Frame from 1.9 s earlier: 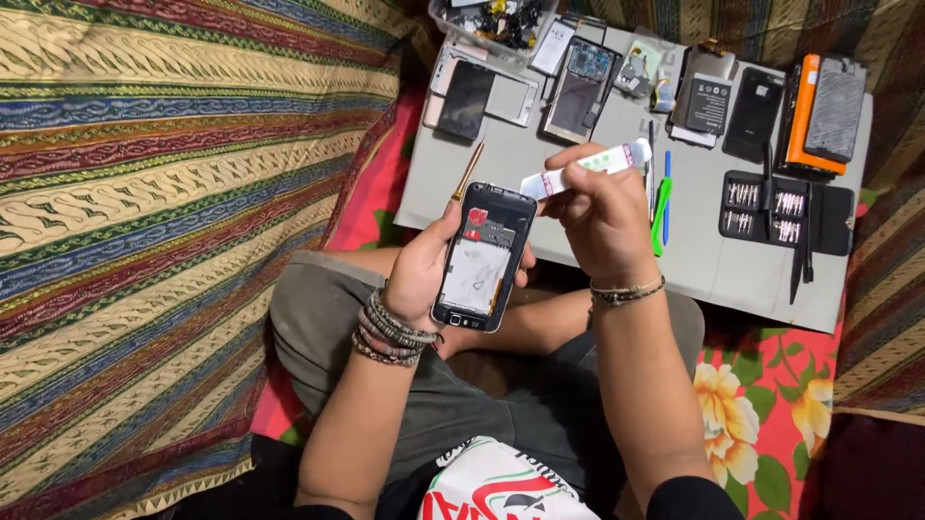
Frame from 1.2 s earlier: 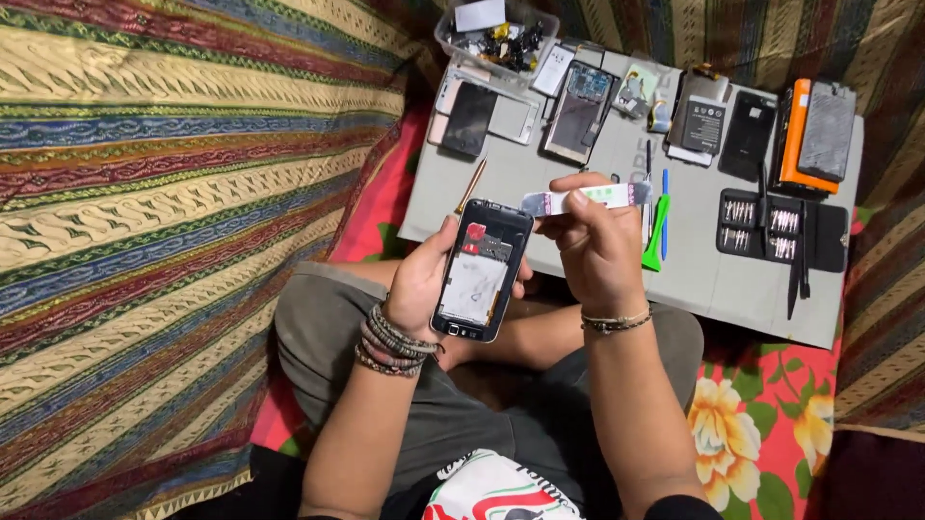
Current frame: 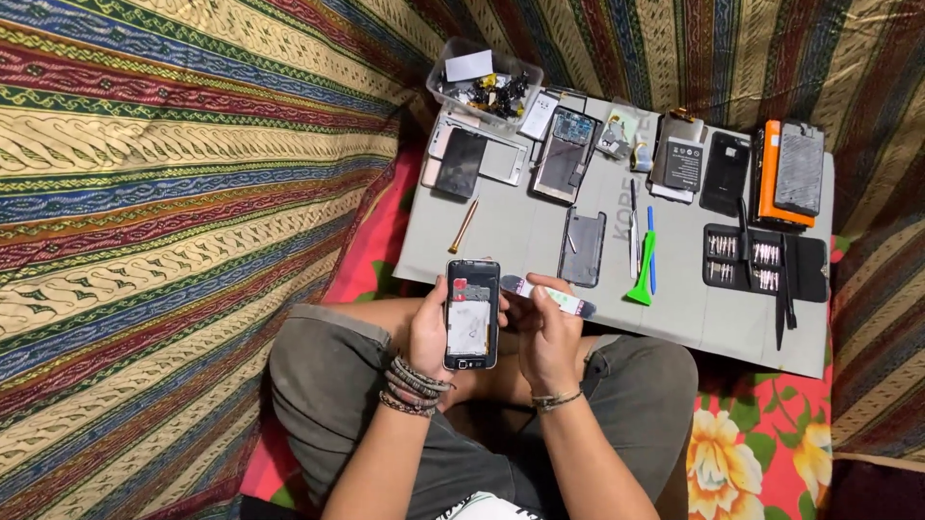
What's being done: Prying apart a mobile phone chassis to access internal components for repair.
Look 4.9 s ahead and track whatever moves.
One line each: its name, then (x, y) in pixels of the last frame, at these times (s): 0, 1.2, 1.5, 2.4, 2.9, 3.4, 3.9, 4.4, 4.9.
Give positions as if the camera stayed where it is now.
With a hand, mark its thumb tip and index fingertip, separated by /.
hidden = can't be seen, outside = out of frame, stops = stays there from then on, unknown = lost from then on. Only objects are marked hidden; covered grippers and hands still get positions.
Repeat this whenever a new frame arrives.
black phone chassis with exposed internals: (471, 315) (471, 323) (472, 328) (466, 336) (472, 349) stops
flat metal pry tool with white label: (549, 298) (561, 308) (560, 312) (555, 298) (558, 303) (560, 300) (562, 306) (540, 320) (551, 316)
left hand: (437, 272)/(486, 276) (429, 284)/(487, 290) (431, 290)/(488, 294) (436, 281)/(495, 305) (443, 290)/(496, 319) (452, 296)/(498, 317) (446, 301)/(499, 319) (450, 303)/(492, 305) (466, 320)/(491, 296)
right hand: (535, 283)/(529, 272) (536, 293)/(528, 278) (539, 296)/(530, 284) (544, 295)/(534, 281) (550, 301)/(534, 293) (549, 297)/(537, 292) (543, 299)/(522, 284) (507, 312)/(511, 291) (518, 315)/(517, 311)

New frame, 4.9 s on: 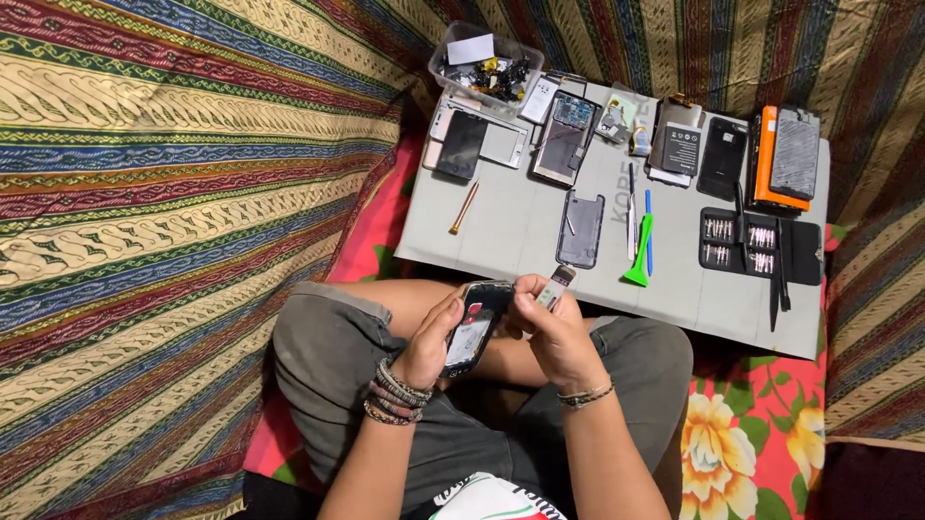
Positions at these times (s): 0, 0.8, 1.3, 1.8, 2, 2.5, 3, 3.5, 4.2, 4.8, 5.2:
black phone chassis with exposed internals: (474, 328) (476, 328) (474, 328) (469, 310) stops
flat metal pry tool with white label: (549, 295) (551, 291) (534, 295) (550, 281) (573, 286) (571, 293) (572, 303) (545, 288) (567, 295) (550, 290) (555, 298)
left hand: (464, 298)/(490, 275) (458, 299)/(488, 292) (458, 294)/(479, 269) (436, 270)/(485, 280) (424, 260)/(483, 272) (425, 253)/(494, 285) (423, 263)/(487, 275) (432, 268)/(482, 265) (428, 262)/(482, 264) (432, 267)/(479, 268) (427, 270)/(479, 276)
right hand: (516, 293)/(516, 290) (507, 298)/(516, 291) (486, 308)/(502, 303) (519, 275)/(521, 277) (594, 259)/(550, 272) (569, 269)/(554, 275) (560, 277)/(546, 279) (551, 269)/(534, 276) (564, 276)/(546, 276) (551, 275)/(533, 274) (547, 282)/(530, 278)

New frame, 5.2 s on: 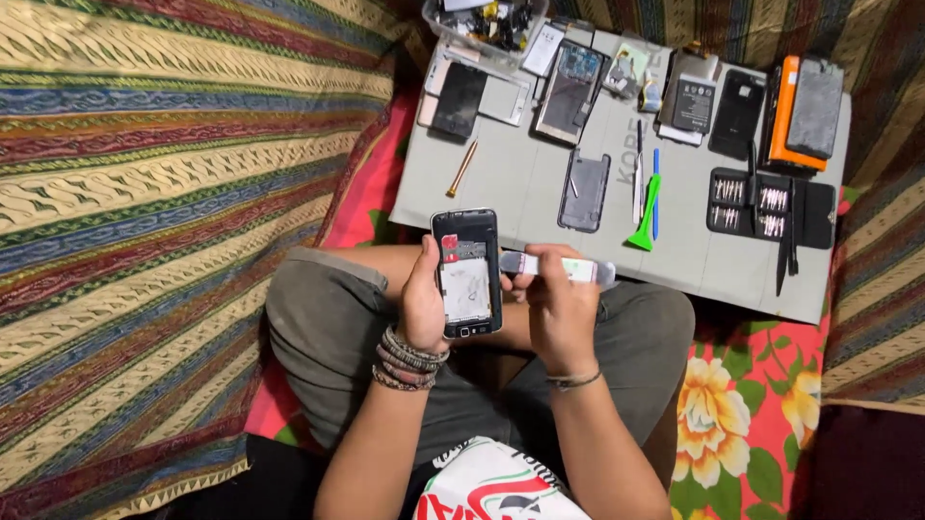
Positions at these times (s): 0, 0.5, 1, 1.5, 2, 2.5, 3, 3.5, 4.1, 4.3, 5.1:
black phone chassis with exposed internals: (468, 274) (468, 276) (472, 269) (474, 268) (471, 259) (474, 263) (466, 260) (465, 251) (434, 244) (429, 242) (425, 244)
flat metal pry tool with white label: (558, 267) (561, 265) (567, 263) (549, 266) (558, 282) (541, 281) (558, 284) (571, 283) (525, 338) (517, 346) (510, 351)
left hand: (424, 236)/(479, 244) (423, 236)/(482, 241) (435, 224)/(483, 219) (434, 232)/(484, 224) (426, 223)/(489, 215) (428, 229)/(500, 242) (417, 224)/(478, 224) (416, 227)/(463, 202) (378, 232)/(398, 182) (368, 226)/(392, 177) (367, 233)/(388, 181)
right hand: (551, 251)/(532, 246) (552, 252)/(536, 246) (557, 249)/(535, 249) (544, 251)/(526, 257) (544, 267)/(521, 266) (532, 267)/(524, 265) (550, 270)/(540, 265) (567, 274)/(551, 259) (498, 328)/(492, 304) (494, 336)/(483, 317) (482, 347)/(477, 324)

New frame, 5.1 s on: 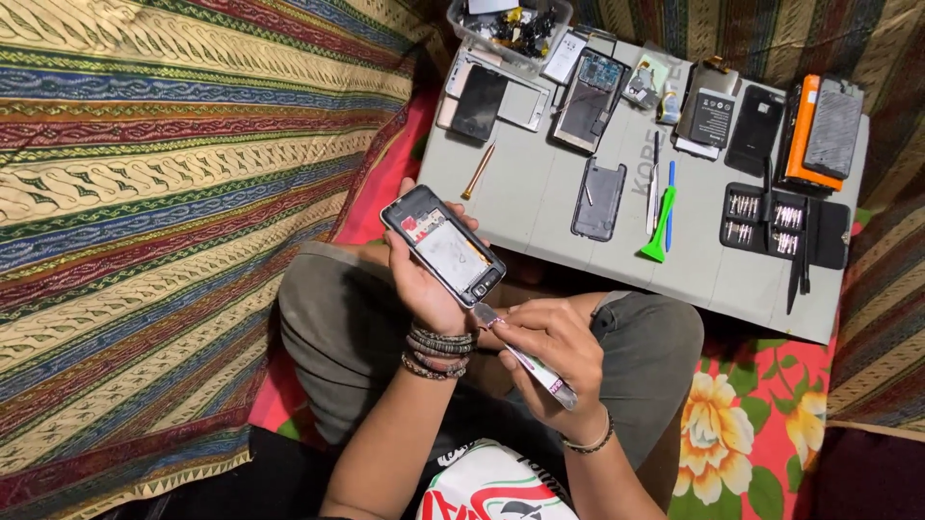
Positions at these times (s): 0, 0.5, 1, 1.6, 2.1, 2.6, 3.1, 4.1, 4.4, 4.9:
black phone chassis with exposed internals: (444, 246) (454, 248) (449, 245) (489, 263) (505, 228) (493, 193) (503, 200) (505, 202) (505, 206) (507, 216)
flat metal pry tool with white label: (526, 357) (538, 349) (527, 350) (546, 315) (518, 262) (529, 215) (528, 195) (539, 199) (537, 198) (554, 196)
left hand: (387, 233)/(410, 181) (412, 233)/(433, 178) (400, 233)/(418, 187) (447, 224)/(503, 199) (497, 198)/(511, 171) (468, 152)/(508, 160) (493, 154)/(515, 161) (511, 162)/(533, 168) (514, 169)/(532, 165) (508, 180)/(528, 170)
right hand: (498, 351)/(494, 328) (508, 354)/(500, 330) (500, 349)/(497, 322) (510, 304)/(518, 301) (511, 266)/(516, 267) (501, 229)/(516, 240) (517, 197)/(529, 168) (516, 207)/(532, 170) (524, 208)/(531, 170) (528, 213)/(541, 177)

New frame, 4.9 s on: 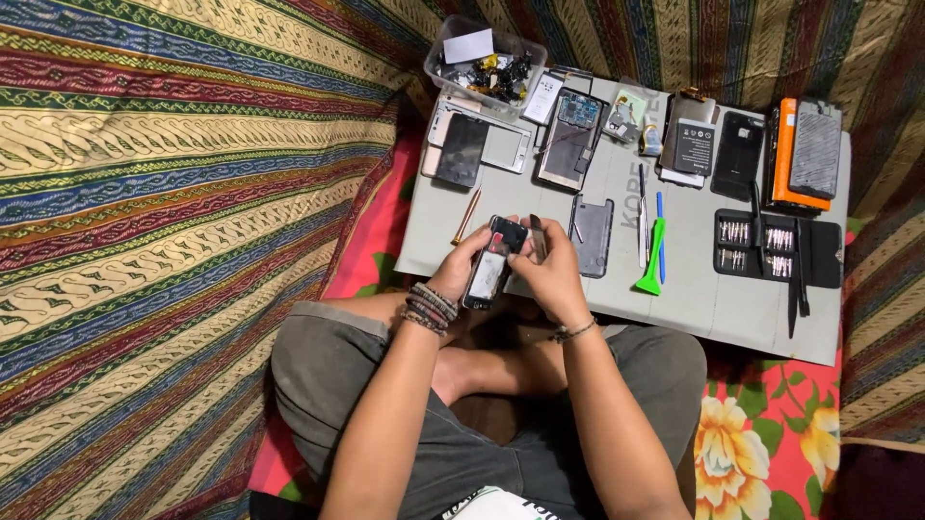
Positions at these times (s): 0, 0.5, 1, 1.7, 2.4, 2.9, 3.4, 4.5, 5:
black phone chassis with exposed internals: (493, 263) (505, 277) (509, 312) (518, 330) (518, 326) (520, 324) (517, 336) stops
flat metal pry tool with white label: (538, 241) (561, 269) (574, 322) (607, 329) (604, 339) (587, 323) (580, 326) (580, 348) (601, 359)
left hand: (491, 229)/(510, 216) (513, 302)/(484, 225) (524, 338)/(496, 255) (541, 359)/(514, 278) (543, 352)/(515, 275) (539, 347)/(521, 272) (531, 359)/(529, 286) (542, 359)/(531, 288) (549, 361)/(527, 287)
right hand: (513, 259)/(523, 223) (521, 275)/(533, 260) (549, 315)/(534, 313) (622, 314)/(583, 314) (607, 320)/(579, 318) (577, 308)/(575, 307) (574, 312)/(561, 310) (551, 326)/(560, 328) (580, 334)/(590, 337)

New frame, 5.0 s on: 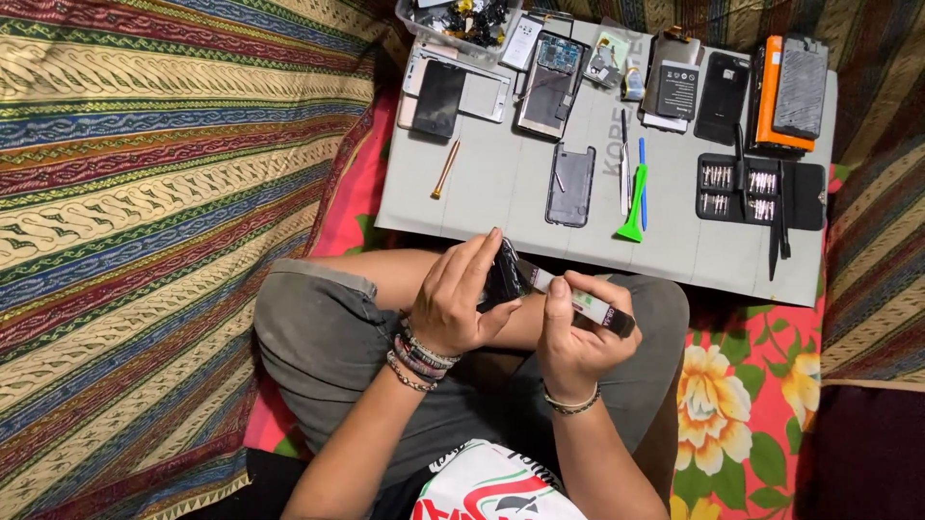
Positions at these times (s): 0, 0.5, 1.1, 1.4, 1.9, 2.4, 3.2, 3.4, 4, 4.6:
black phone chassis with exposed internals: (499, 280) (504, 268) (488, 282) (473, 279) (462, 277) (457, 276) (453, 268) stops
flat metal pry tool with white label: (578, 299) (567, 285) (561, 282) (574, 267) (470, 273) (477, 274) stops
left hand: (525, 302)/(502, 229) (534, 277)/(499, 218) (482, 273)/(490, 225) (466, 263)/(464, 216) (444, 257)/(449, 223) (441, 258)/(452, 220) (436, 248)/(443, 219) stops
right hand: (557, 275)/(567, 278) (547, 269)/(544, 261) (557, 273)/(553, 261) (590, 263)/(583, 254) (466, 270)/(451, 243) (459, 261)/(460, 241) stops

